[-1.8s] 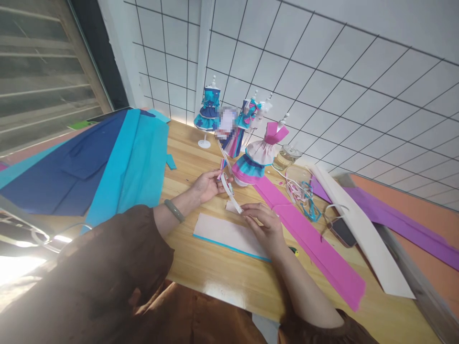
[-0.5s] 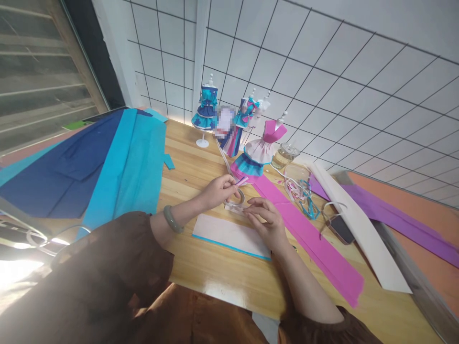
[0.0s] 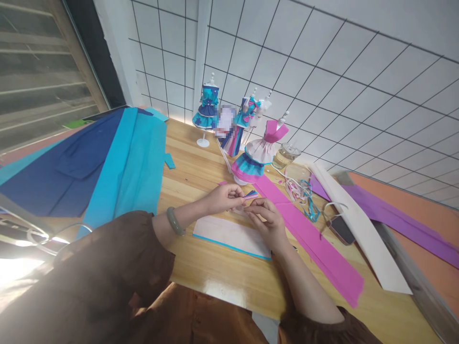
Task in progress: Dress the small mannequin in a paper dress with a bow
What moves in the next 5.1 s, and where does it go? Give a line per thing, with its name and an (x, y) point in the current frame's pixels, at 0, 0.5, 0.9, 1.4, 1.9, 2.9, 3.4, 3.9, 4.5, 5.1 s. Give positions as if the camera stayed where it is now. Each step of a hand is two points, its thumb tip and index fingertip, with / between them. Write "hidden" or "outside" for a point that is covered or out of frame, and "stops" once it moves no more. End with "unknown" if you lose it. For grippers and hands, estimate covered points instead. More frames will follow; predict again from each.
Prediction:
small multicolored paper bow: (245, 196) (247, 196) (247, 196) (247, 194) (245, 190) (244, 195) (242, 195) (241, 194) (240, 186) (244, 193)
left hand: (249, 201)/(245, 202) (248, 201)/(245, 202) (247, 201)/(244, 200) (250, 199)/(243, 198) (247, 195)/(241, 196) (243, 206)/(245, 205) (242, 207)/(241, 207) (243, 202)/(242, 207) (241, 198)/(242, 200) (243, 204)/(245, 203)
right hand: (250, 213)/(243, 210) (250, 210)/(246, 210) (248, 209)/(244, 207) (244, 212)/(240, 202) (248, 206)/(242, 211) (247, 205)/(244, 215) (245, 206)/(243, 216) (245, 207)/(241, 218) (252, 204)/(239, 204) (254, 202)/(249, 211)

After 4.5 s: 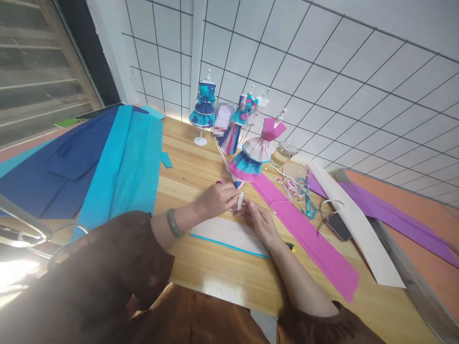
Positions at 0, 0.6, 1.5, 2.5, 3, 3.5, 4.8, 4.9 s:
small multicolored paper bow: (237, 185) (242, 192) (234, 195) (243, 193) (242, 188) (247, 197) (242, 197) (242, 197)
left hand: (239, 197)/(240, 199) (241, 203)/(243, 202) (241, 196)/(242, 201) (243, 201)/(248, 203) (239, 195)/(245, 180) (242, 199)/(245, 198) stops
right hand: (250, 203)/(237, 203) (252, 201)/(246, 209) (251, 205)/(250, 196) (249, 204)/(245, 206) (251, 202)/(248, 203) (245, 205)/(242, 206) stops

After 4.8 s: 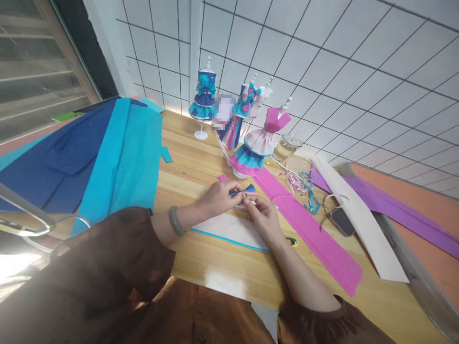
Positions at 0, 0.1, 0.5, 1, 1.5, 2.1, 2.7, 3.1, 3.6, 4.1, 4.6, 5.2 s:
small multicolored paper bow: (244, 191) (244, 191) (245, 193) (246, 194) (251, 193) (250, 193) (246, 196) (245, 198) (244, 202) (245, 202) (245, 202) (249, 198)
left hand: (243, 195)/(244, 194) (243, 195)/(244, 194) (244, 197)/(245, 195) (246, 197)/(247, 197) (250, 198)/(248, 197) (249, 194)/(248, 197) (248, 195)/(244, 201) (247, 198)/(247, 199) (245, 201)/(242, 205) (246, 202)/(245, 202) stops

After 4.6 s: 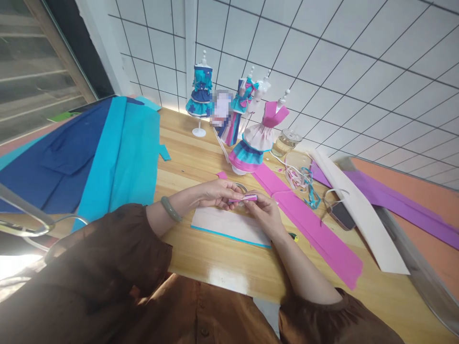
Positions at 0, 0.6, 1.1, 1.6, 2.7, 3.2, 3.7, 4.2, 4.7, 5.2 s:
left hand: (246, 198)/(244, 198) (249, 194)/(247, 198) (245, 195)/(251, 192) (241, 193)/(248, 194) (241, 197)/(247, 196) (240, 196)/(241, 197) (242, 196)/(244, 200) (239, 198)/(243, 203) (242, 193)/(240, 200) (239, 192)/(239, 201)

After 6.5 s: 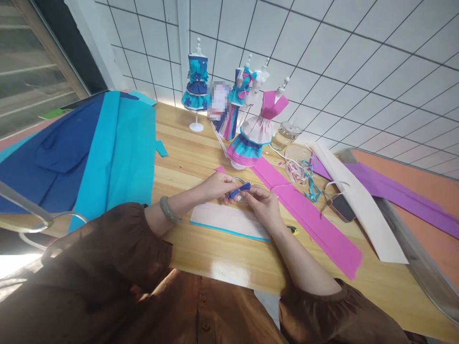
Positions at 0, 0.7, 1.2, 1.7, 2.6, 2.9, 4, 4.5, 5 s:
small multicolored paper bow: (240, 190) (239, 190) (244, 185) (246, 182) (247, 184) (247, 184) (237, 173) stops
black and yellow thread snips: (293, 229) (293, 229) (293, 229) (293, 229) (293, 229) (293, 229) (293, 229) (282, 243) (289, 234)
left hand: (245, 186)/(239, 197) (246, 189)/(237, 199) (246, 189)/(245, 184) (241, 189)/(240, 186) (243, 190)/(244, 191) (244, 189)/(242, 193) (239, 173)/(236, 177) stops
right hand: (242, 192)/(239, 194) (241, 192)/(241, 195) (246, 188)/(246, 194) (245, 188)/(244, 194) (244, 189)/(244, 195) (244, 189)/(243, 195) (268, 193)/(268, 198) (287, 236)/(284, 242) (291, 239)/(292, 246)

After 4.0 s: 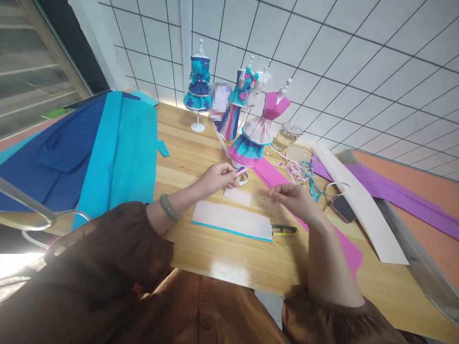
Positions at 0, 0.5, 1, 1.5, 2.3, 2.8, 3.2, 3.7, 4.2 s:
small multicolored paper bow: (239, 173) (239, 174) (238, 174) (240, 179) (240, 184) (241, 188) (242, 189) (241, 187) (239, 178)
black and yellow thread snips: (284, 229) (284, 244) (290, 234) (258, 196) (247, 192) (246, 193) (246, 193) (246, 193) (254, 186)
left hand: (240, 173)/(237, 178) (241, 175)/(235, 179) (241, 175)/(234, 179) (243, 179)/(237, 182) (243, 185)/(237, 188) (243, 189)/(238, 192) (242, 190)/(239, 194) (243, 186)/(238, 188) (242, 176)/(235, 182)
right hand: (269, 194)/(269, 198) (287, 237)/(284, 242) (292, 239)/(293, 246) (264, 201)/(259, 197) (252, 194)/(249, 197) (251, 196)/(245, 198) (250, 195)/(250, 202) (253, 197)/(251, 202) (259, 189)/(256, 191)

